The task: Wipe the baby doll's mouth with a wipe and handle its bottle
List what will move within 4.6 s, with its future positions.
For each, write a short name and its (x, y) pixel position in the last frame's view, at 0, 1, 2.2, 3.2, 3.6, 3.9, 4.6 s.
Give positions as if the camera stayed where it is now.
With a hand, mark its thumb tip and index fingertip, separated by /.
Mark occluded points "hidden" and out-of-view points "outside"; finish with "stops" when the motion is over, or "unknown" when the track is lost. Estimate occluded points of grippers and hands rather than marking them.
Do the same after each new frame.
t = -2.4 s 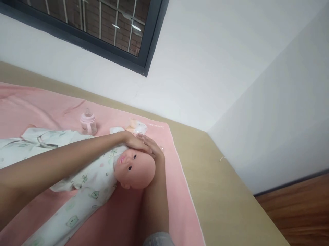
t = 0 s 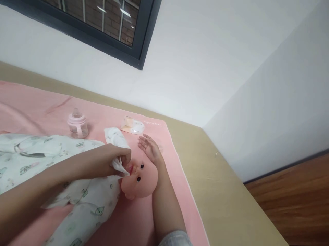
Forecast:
small white wipe: (120, 166) (122, 166) (125, 162) (128, 166) (124, 171) (123, 171) (125, 163)
left hand: (122, 172)/(118, 170) (120, 167)/(117, 174) (127, 162)/(126, 165) (130, 163)/(131, 167) (122, 172)/(123, 177) (123, 172)/(120, 177) (124, 162)/(123, 166)

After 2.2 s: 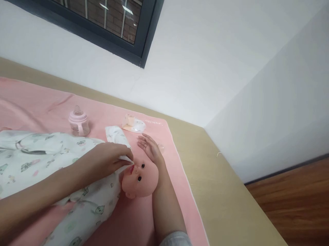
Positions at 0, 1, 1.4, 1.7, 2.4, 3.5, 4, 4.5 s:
small white wipe: (126, 161) (128, 165) (124, 170) (124, 170) (126, 162) (129, 168) (125, 162) (124, 168)
left hand: (128, 161)/(126, 164) (131, 162)/(131, 166) (123, 171)/(123, 176) (123, 171)/(121, 176) (125, 161)/(124, 165) (130, 164)/(130, 170) (126, 163)/(126, 166) (123, 167)/(120, 173)

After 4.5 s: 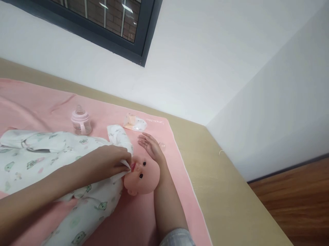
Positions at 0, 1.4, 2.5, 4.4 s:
small white wipe: (126, 166) (130, 165) (118, 139) (142, 142)
left hand: (125, 165)/(122, 170) (132, 163)/(130, 167) (127, 142)/(124, 145) unknown
right hand: (145, 137)/(143, 134) (145, 137)/(144, 134) (128, 150)/(119, 154) (157, 147)/(161, 138)

